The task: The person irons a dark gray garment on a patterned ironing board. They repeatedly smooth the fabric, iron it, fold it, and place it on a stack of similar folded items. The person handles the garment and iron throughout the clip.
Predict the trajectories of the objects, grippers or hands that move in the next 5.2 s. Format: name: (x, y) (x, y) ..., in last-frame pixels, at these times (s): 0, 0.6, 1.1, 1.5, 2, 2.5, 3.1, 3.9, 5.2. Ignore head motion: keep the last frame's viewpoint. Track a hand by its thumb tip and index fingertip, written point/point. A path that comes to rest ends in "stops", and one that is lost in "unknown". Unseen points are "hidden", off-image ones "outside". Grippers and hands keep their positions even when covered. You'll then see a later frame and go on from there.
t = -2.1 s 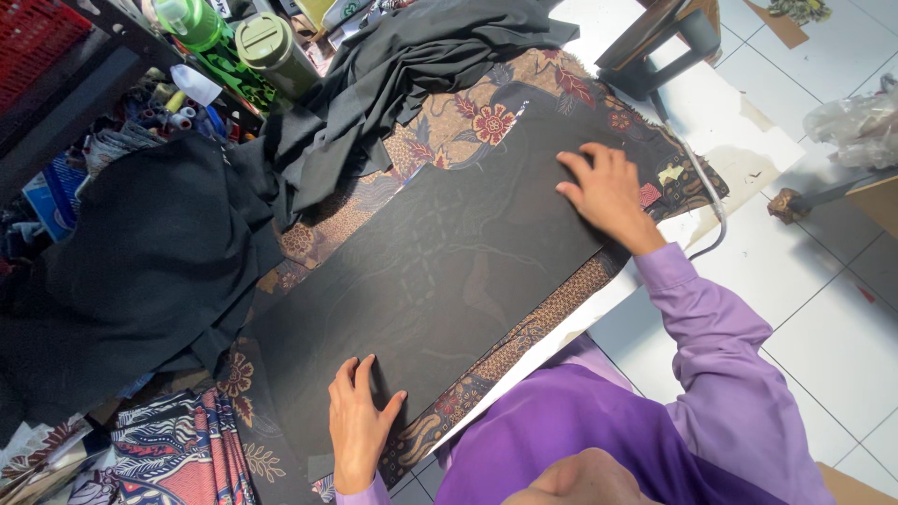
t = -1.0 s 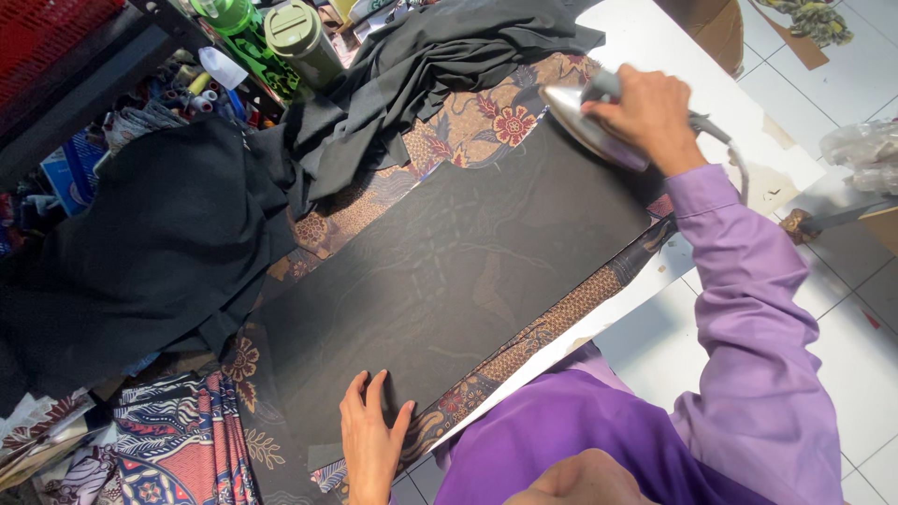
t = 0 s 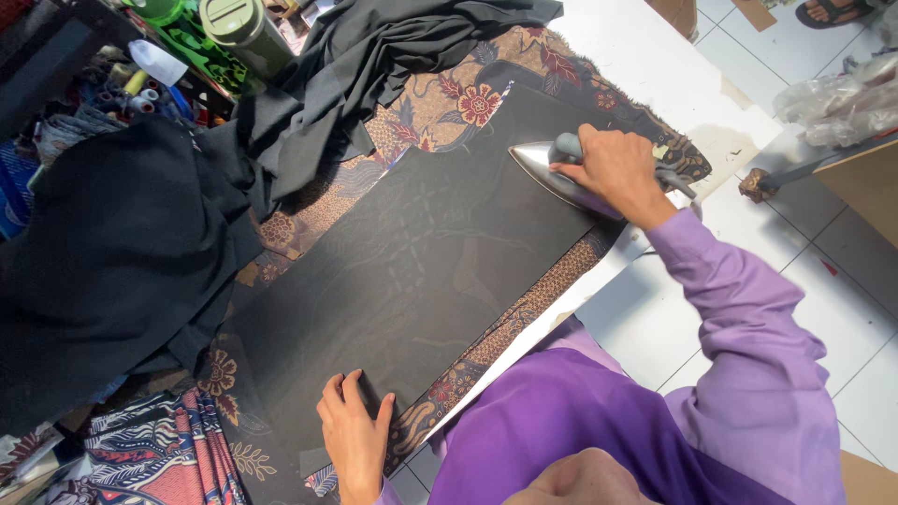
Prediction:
clothes iron with gray handle: (575, 175) (539, 131) (529, 145) (539, 125) (542, 93) outside (660, 35) stops
batik panel with dark gray backing: (421, 267) (421, 267) (421, 267) (421, 267) (421, 267) (451, 224) (463, 238) (481, 234) (288, 422)
left hand: (390, 399)/(353, 374) (385, 392)/(349, 368) (387, 390)/(352, 362) (386, 359)/(361, 339) (621, 237)/(622, 206) (625, 185)/(629, 176) (641, 163)/(627, 170) (380, 197)/(371, 195) (402, 421)/(378, 412)
right hand: (552, 167)/(591, 148) (510, 132)/(543, 107) (492, 147)/(522, 117) (509, 125)/(540, 94) (532, 77)/(563, 52) outside (715, 127)/(736, 116) (563, 167)/(580, 119) (300, 397)/(268, 391)

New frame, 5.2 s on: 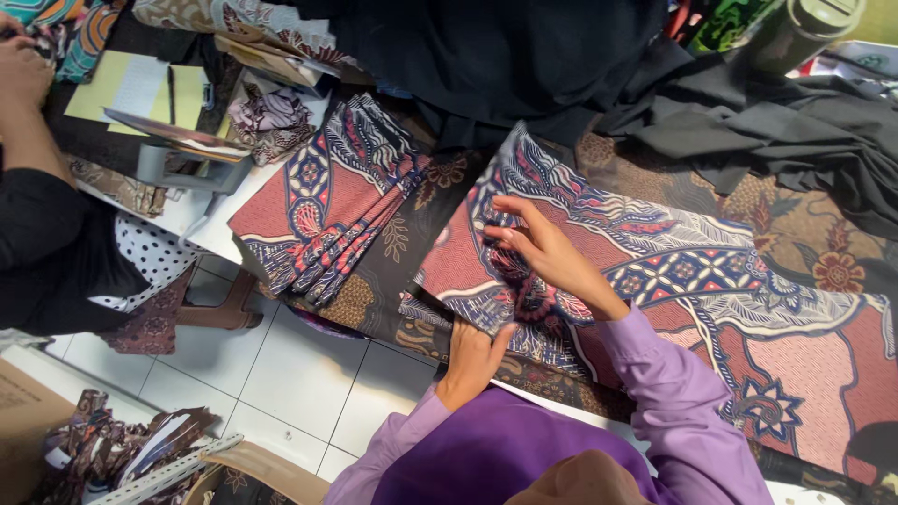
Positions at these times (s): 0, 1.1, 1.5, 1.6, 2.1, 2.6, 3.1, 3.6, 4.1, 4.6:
batik panel with dark gray backing: (484, 238) (298, 186) (370, 179) stops
dark gray lining panel: hidden hidden hidden hidden hidden hidden hidden (756, 128) (764, 177) (832, 134)
left hand: (513, 330)/(507, 305) (257, 276)/(212, 262) (450, 475)/(470, 465) (463, 489)/(486, 492) (463, 439)/(538, 398) (531, 277)/(515, 216) (503, 278)/(475, 229) (507, 274)/(494, 234) (648, 185)/(686, 166) (744, 126)/(796, 102)
right hand: (510, 238)/(501, 209) (362, 184)/(356, 178) (498, 240)/(519, 189) (591, 245)/(624, 203) (673, 289)/(736, 268) (718, 328)/(772, 312) (777, 246)/(806, 226) (707, 144)/(720, 132) (670, 214)/(684, 196) (851, 166)/outside

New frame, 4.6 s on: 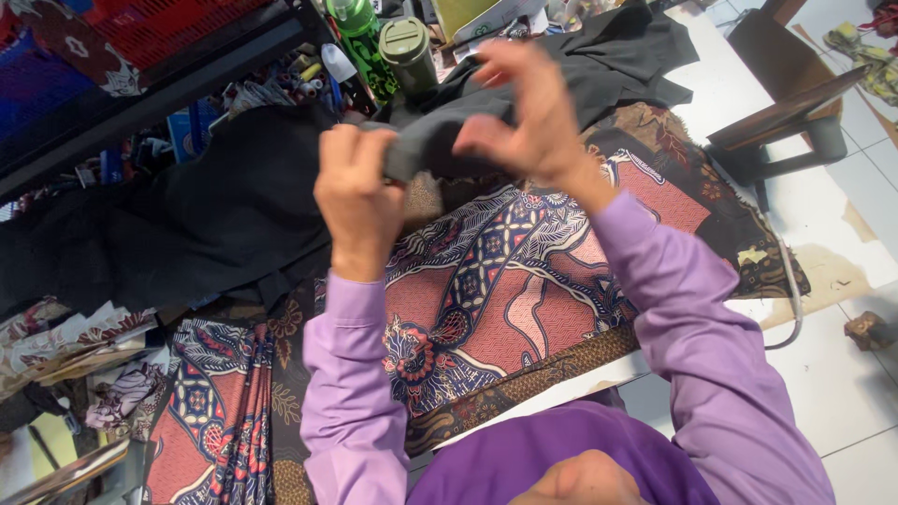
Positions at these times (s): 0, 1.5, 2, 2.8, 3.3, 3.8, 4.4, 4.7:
dark gray lining panel: (442, 133) (464, 303) (494, 303) (514, 278) (496, 231) (501, 269) (508, 283) (502, 281)
left hand: (395, 168)/(395, 141) (476, 354)/(480, 343) (439, 326)/(458, 314) (367, 312)/(379, 302) (235, 328)/(240, 300) (334, 390)/(316, 374) (354, 418)/(346, 406) (351, 406)/(345, 396)
right hand: (479, 133)/(498, 71) (604, 272)/(580, 291) (672, 251)/(636, 268) (676, 231)/(664, 217) (736, 155)/(737, 134) (689, 209)/(714, 215) (710, 200)/(732, 219) (685, 235)/(722, 208)

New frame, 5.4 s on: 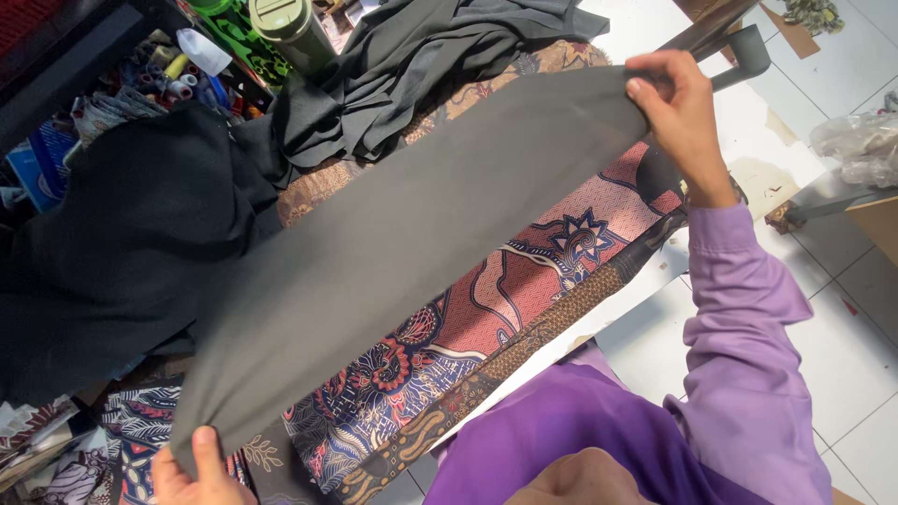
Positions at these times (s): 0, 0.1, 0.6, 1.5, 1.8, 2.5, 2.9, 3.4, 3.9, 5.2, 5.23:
clothes iron with gray handle: (713, 48) (713, 48) (713, 48) (713, 48) (713, 48) (713, 48) (713, 48) (713, 48) (674, 63) (572, 153) (570, 148)
dark gray lining panel: (414, 224) (413, 240) (452, 275) (454, 289) (450, 297) (427, 283) (442, 274) stops
left hand: (205, 432)/(197, 430) (235, 437)/(223, 434) (314, 446)/(306, 447) (342, 348)/(309, 329) (347, 338)/(320, 314) (359, 399)/(307, 362) (370, 412)/(318, 379) stops
right hand: (631, 86)/(634, 66) (629, 108)/(627, 84) (630, 186)/(633, 154) (539, 157)/(546, 136) (479, 212)/(474, 189) (483, 259)/(470, 229) (537, 176)/(547, 138) (586, 201)/(599, 165) (678, 62)/(696, 53) (542, 145)/(580, 125) (540, 142)/(578, 123)

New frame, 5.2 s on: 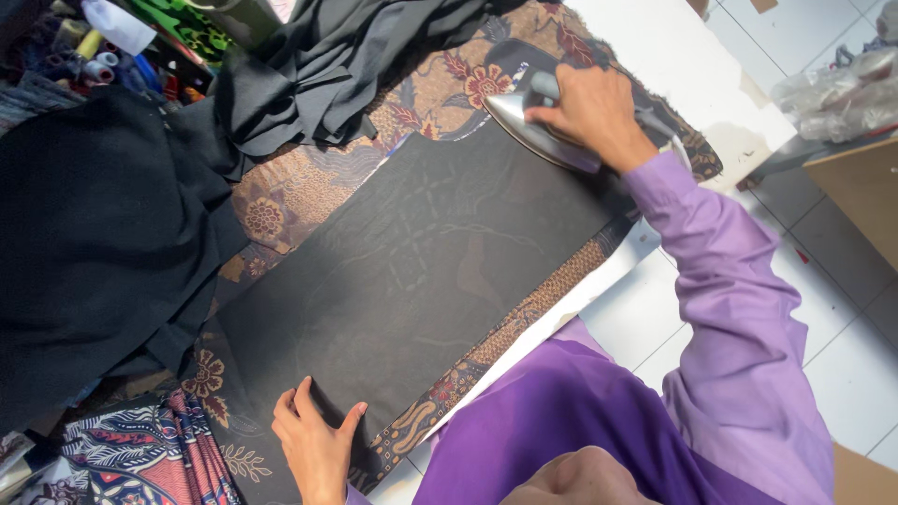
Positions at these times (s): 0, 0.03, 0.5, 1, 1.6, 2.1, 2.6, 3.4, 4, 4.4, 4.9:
clothes iron with gray handle: (561, 123) (560, 118) (585, 180) (587, 139) (681, 30) (689, 47) stops
dark gray lining panel: (421, 260) (421, 260) (421, 260) (421, 260) (437, 264) (437, 263) (420, 281) hidden hidden hidden hidden
pink and navy batik panel: hidden hidden hidden hidden (654, 194) (640, 210) (577, 226) (399, 327) (292, 413) (286, 430) outside
left hand: (364, 407)/(304, 381) (363, 407)/(304, 381) (360, 410)/(302, 383) (419, 331)/(400, 304) (645, 212)/(638, 204) (645, 184)/(632, 184) (585, 143)/(572, 141) (353, 447)/(287, 464) (378, 443)/(354, 430) outside outside
right hand: (527, 116)/(567, 91) (526, 112)/(565, 89) (558, 175)/(603, 158) (563, 138)/(597, 111) (702, 22)/(721, 11) (715, 101)/(757, 89) (587, 168)/(606, 133) (446, 273)/(443, 235) (283, 424)/(242, 419) (304, 387)/(275, 395) outside

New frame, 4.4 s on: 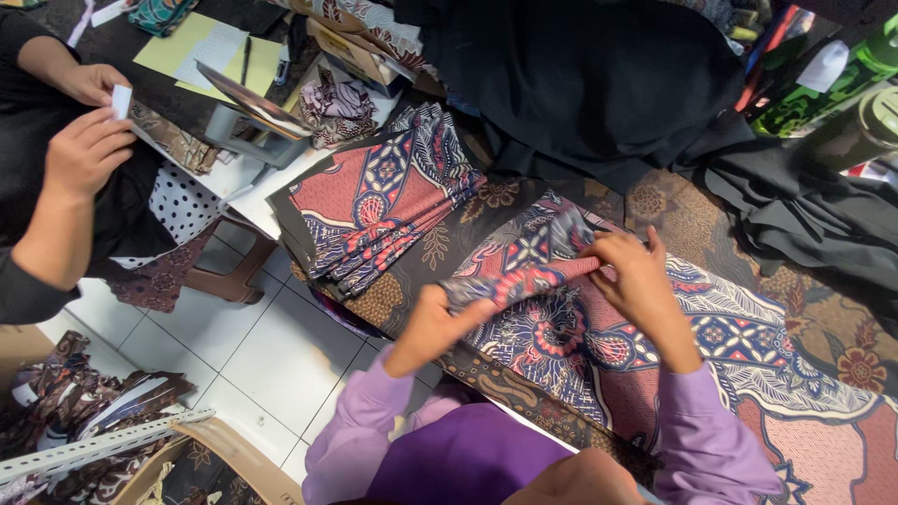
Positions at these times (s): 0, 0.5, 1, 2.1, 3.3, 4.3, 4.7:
pink and navy batik panel: (522, 260) (380, 119) (419, 159) stops
dark gray lining panel: hidden hidden hidden hidden outside (885, 332) (813, 324)
left hand: (485, 305)/(491, 297) (309, 193)/(290, 170) (521, 230)/(525, 200) (536, 249)/(530, 202) (584, 264)/(596, 233) outside (766, 224)/(779, 204)
right hand: (588, 271)/(583, 250) (489, 122)/(479, 110) (492, 244)/(510, 199) (863, 474)/outside outside outside outside

